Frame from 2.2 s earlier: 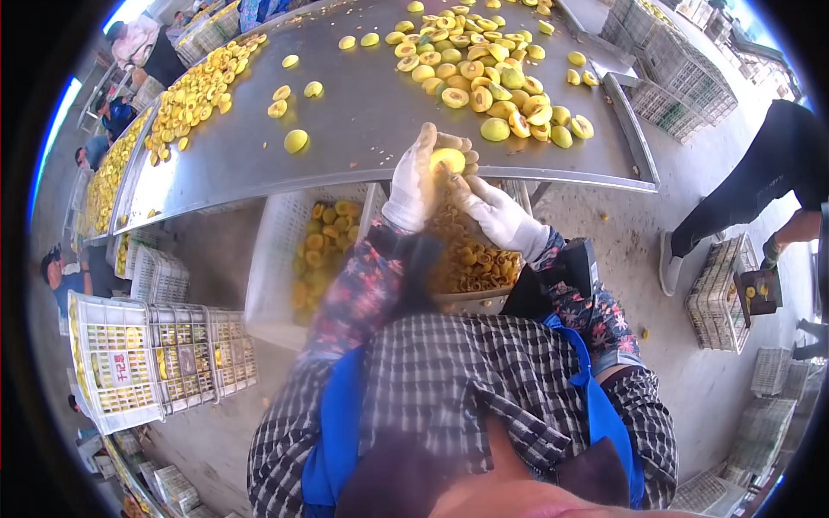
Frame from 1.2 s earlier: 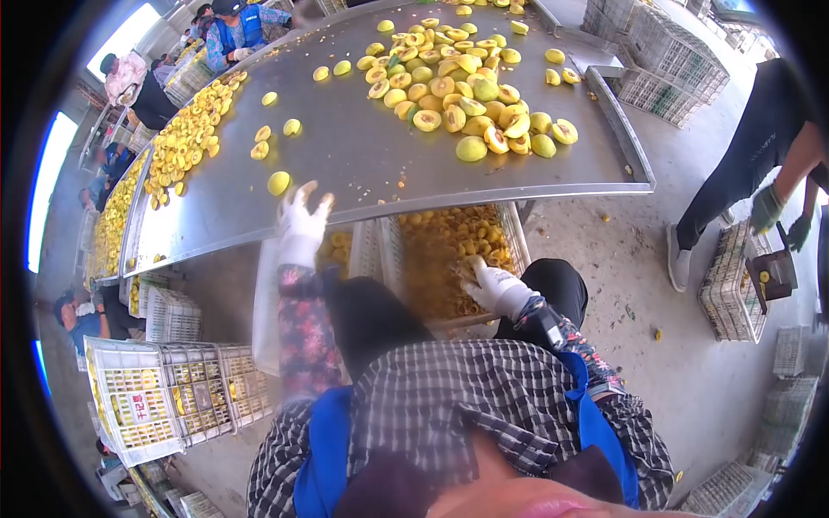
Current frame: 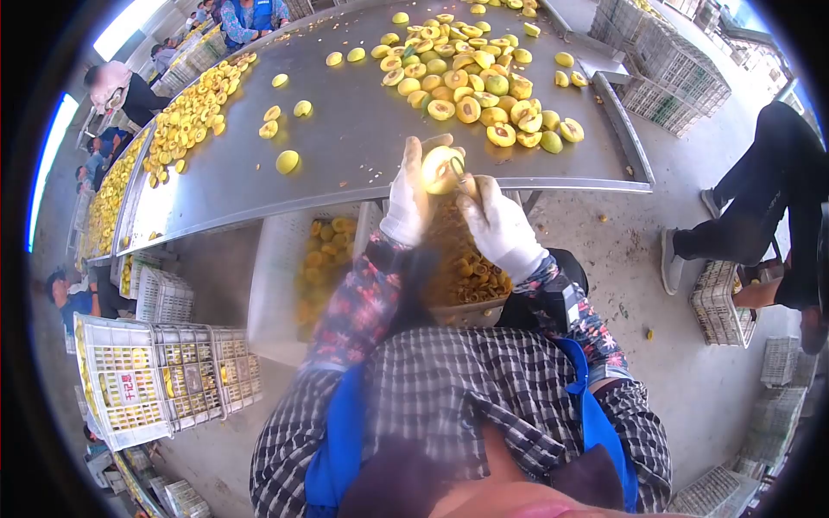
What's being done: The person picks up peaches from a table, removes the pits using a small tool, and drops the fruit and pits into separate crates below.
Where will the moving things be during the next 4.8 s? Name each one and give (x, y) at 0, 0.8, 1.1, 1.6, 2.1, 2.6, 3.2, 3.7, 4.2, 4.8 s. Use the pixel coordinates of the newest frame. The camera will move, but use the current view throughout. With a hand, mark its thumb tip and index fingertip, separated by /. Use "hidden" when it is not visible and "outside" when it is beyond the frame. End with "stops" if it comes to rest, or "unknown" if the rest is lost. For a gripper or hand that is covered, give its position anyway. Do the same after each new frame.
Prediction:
small metal pitting tool: (464, 180) (467, 194) (482, 193) (465, 204) (464, 208) (470, 222) (472, 245) hidden hidden (473, 206)
yellow peach half: (442, 170) (454, 184) (444, 179) (449, 191) (453, 187) (467, 205) (361, 206) hidden hidden hidden
yellow peach half: (501, 133) (501, 133) (501, 133) (501, 133) (501, 133) (501, 133) (501, 133) (481, 140) (459, 148) (457, 194)
left hand: (409, 139)/(448, 140) (438, 155)/(461, 164) (422, 182)/(451, 152) (424, 153)/(451, 166) (438, 163)/(451, 169) (463, 172)/(475, 188) (360, 182)/(361, 187) (492, 132)/(483, 114) (465, 150)/(465, 140) (439, 167)/(457, 170)
right hand: (466, 201)/(474, 176) (471, 209)/(475, 189) (483, 212)/(487, 191) (467, 226)/(474, 207) (464, 232)/(473, 216) (481, 223)/(470, 243) (471, 259)/(463, 255) (467, 288)/(469, 277) (467, 287)/(467, 274) (474, 226)/(481, 206)

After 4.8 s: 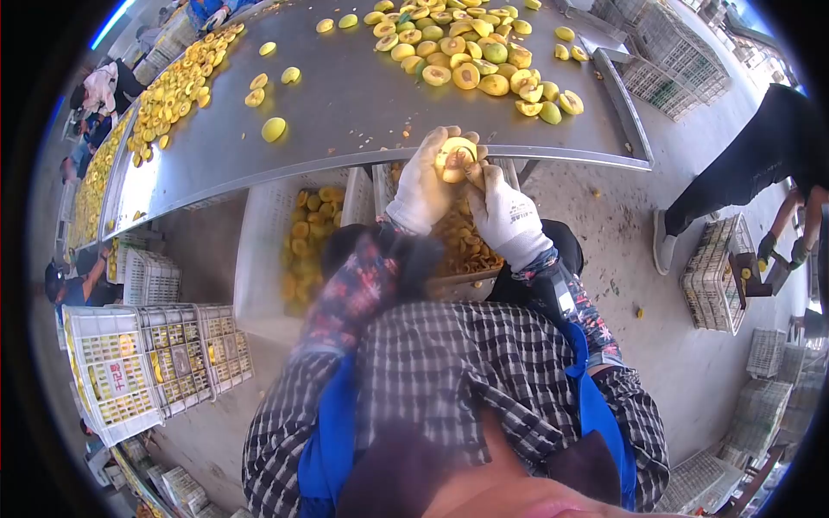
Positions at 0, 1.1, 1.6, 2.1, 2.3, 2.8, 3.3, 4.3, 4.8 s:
small metal pitting tool: (471, 171) (471, 187) (469, 219) (598, 95) (564, 84) (584, 41) (496, 29) (529, 163) (480, 178)
yellow peach half: (455, 158) (473, 168) (393, 160) hidden hidden hidden hidden hidden hidden
bunch of peach halves: (486, 69) (486, 69) (486, 69) (486, 69) (493, 78) (438, 98) (436, 103) (463, 110) (467, 112)
left hand: (437, 129)/(455, 133) (463, 134)/(479, 148) (387, 135)/(398, 142) (334, 138)/(326, 126) (357, 108)/(353, 101) (377, 53)/(362, 46) (401, 51)/(391, 39) (385, 134)/(380, 107) (366, 118)/(385, 93)
right hand: (472, 192)/(480, 172) (475, 205)/(463, 196) (478, 231)/(478, 234) (589, 101)/(596, 96) (560, 90)/(563, 85) (579, 44)/(584, 43) (489, 35)/(496, 29) (521, 174)/(519, 151) (474, 199)/(475, 171)

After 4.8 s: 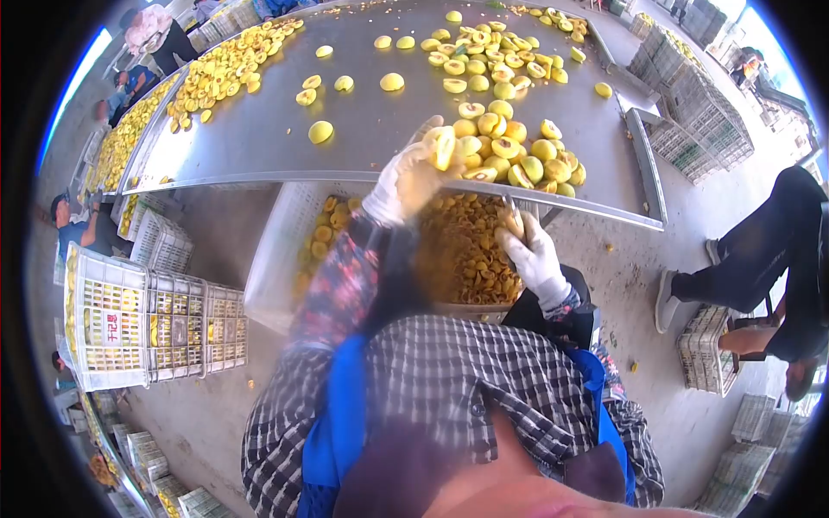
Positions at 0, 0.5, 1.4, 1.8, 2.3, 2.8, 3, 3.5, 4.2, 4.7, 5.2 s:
small metal pitting tool: (512, 218) (498, 197) (489, 219) (488, 230) (511, 232) (500, 253) (506, 256) (503, 212) (522, 215) (526, 201) (499, 220)
yellow peach half: (442, 148) (477, 182) (485, 201) (486, 209) (441, 200) hidden hidden hidden hidden hidden hidden
yellow peach half with leaf: hidden (408, 167) (408, 167) (408, 167) (408, 167) (409, 164) (419, 167) (453, 176) (471, 187) (487, 205) (487, 208)
left hand: (426, 146)/(444, 126) (450, 159)/(484, 151) (472, 173)/(490, 182) (491, 182)/(499, 191) (430, 174)/(441, 173) (412, 159)/(396, 149) (420, 162)/(407, 145) (435, 150)/(459, 150) (455, 172)/(471, 155) (462, 176)/(492, 177) (478, 186)/(494, 182)
right hand: (504, 236)/(508, 211) (497, 219)/(505, 197) (489, 242)/(499, 224) (487, 243)/(484, 239) (520, 237)/(504, 241) (503, 267)/(505, 247) (508, 269)/(505, 246) (500, 232)/(509, 209) (515, 225)/(530, 196) (512, 212)/(525, 192) (495, 236)/(506, 223)

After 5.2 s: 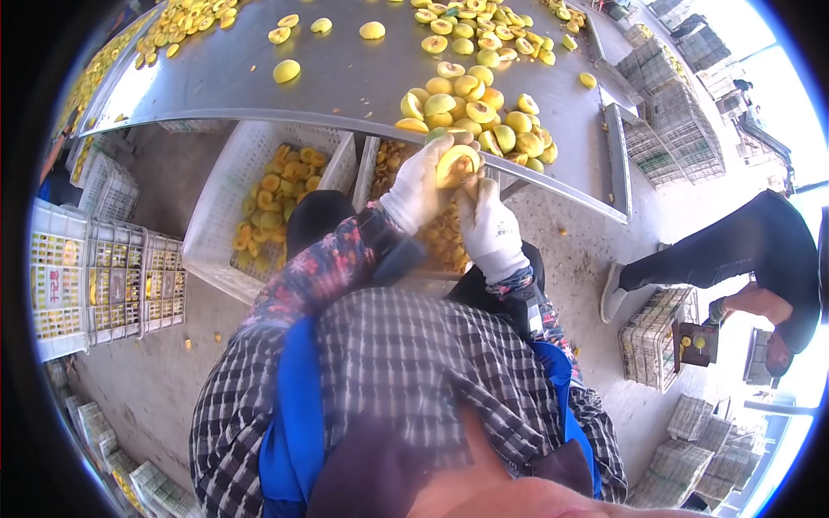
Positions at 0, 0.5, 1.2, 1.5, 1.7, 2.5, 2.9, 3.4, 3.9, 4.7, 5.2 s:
small metal pitting tool: (469, 181) (458, 193) (475, 213) (470, 233) (458, 231) (485, 176) (465, 165) (458, 179) (456, 177) (446, 185) (444, 191)
yellow peach half: (412, 126) (412, 126) (412, 126) (412, 126) (412, 126) (438, 131) (455, 150) (457, 153) (455, 152) (449, 172) (449, 177)
left hand: (453, 142)/(470, 141) (458, 147)/(471, 144) (456, 143)/(464, 152) (330, 121)/(319, 110) (408, 106)/(384, 94) (415, 97)/(447, 108) (437, 119)/(462, 126) (456, 130)/(458, 142) (444, 125)/(466, 138) (452, 127)/(467, 162) (461, 137)/(467, 159)
right hand: (462, 198)/(475, 186) (453, 208)/(458, 198) (490, 213)/(471, 227) (467, 240)/(473, 223) (452, 242)/(462, 222) (480, 189)/(491, 170) (462, 182)/(472, 168) (453, 195)/(465, 186) (454, 191)/(463, 178) (456, 195)/(438, 202) (456, 201)/(437, 206)

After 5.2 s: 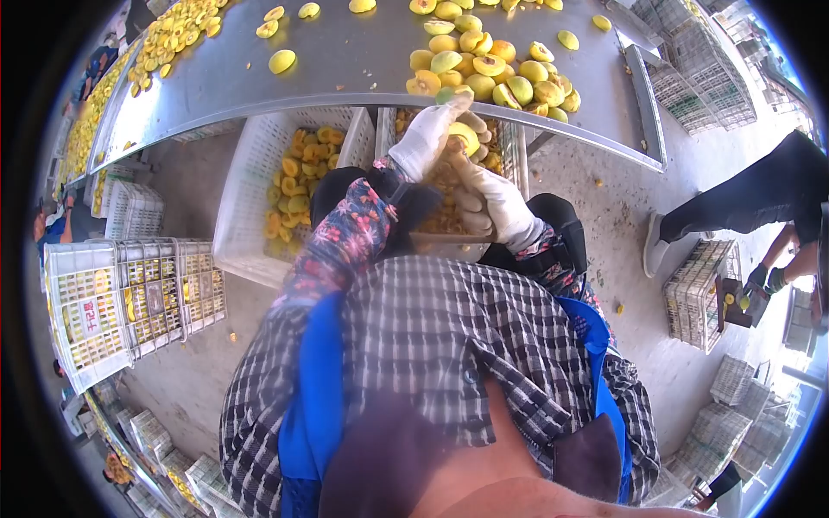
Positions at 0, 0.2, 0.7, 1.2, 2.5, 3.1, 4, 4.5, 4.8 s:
small metal pitting tool: (457, 153) (459, 157) (476, 161) (485, 184) (482, 129) (475, 153) (468, 185) (469, 191) (469, 194)
yellow peach half: (461, 137) (462, 137) (444, 130) hidden hidden hidden hidden hidden hidden
yellow peach half: (424, 84) (424, 84) (424, 84) (427, 83) (478, 98) (480, 125) (323, 103) hidden hidden
left hand: (466, 93)/(478, 116) (457, 92)/(473, 116) (438, 89)/(454, 105) (418, 81)/(398, 64) (460, 91)/(471, 82) (470, 88)/(489, 106) (314, 84)/(320, 84) (473, 93)/(458, 79) (472, 82)/(457, 67)
right hand: (471, 162)/(452, 169) (475, 163)/(457, 171) (494, 167)/(472, 183) (485, 198)/(486, 181) (470, 153)/(486, 132) (479, 156)/(462, 159) (476, 202)/(478, 191) (475, 211)/(465, 211) (459, 214)/(464, 196)

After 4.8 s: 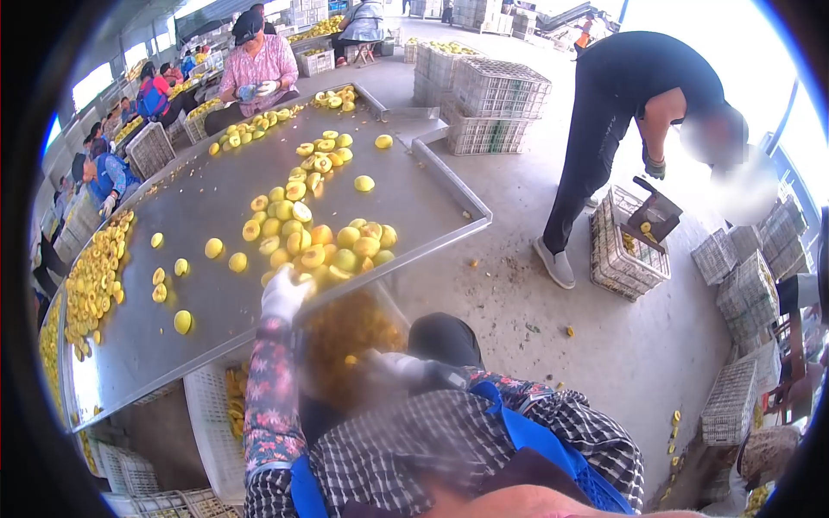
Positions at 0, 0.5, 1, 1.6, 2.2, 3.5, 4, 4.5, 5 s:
small metal pitting tool: (367, 359) (343, 321) (336, 320) (326, 319) (330, 331) (360, 344) (353, 355) (300, 299) (319, 314)
yellow peach half: (306, 282) (307, 319) (303, 319) (312, 313) (311, 312) hidden hidden hidden hidden
yellow peach half: hidden hidden hidden (289, 293) (289, 293) (289, 293) (293, 270) (279, 303) (300, 301)
left hand: (307, 281)/(293, 276) (301, 318)/(301, 302) (280, 308)/(296, 296) (286, 302)/(304, 290) (291, 306)/(302, 302) (245, 335)/(234, 332) (292, 268)/(280, 256) (259, 288)/(278, 277) (281, 286)/(299, 282)
right hand: (369, 377)/(365, 362) (347, 340)/(346, 307) (364, 332)/(353, 299) (332, 336)/(330, 315) (334, 344)/(337, 332) (369, 354)/(366, 354) (359, 366)/(355, 360) (308, 316)/(313, 302) (329, 331)/(330, 310)

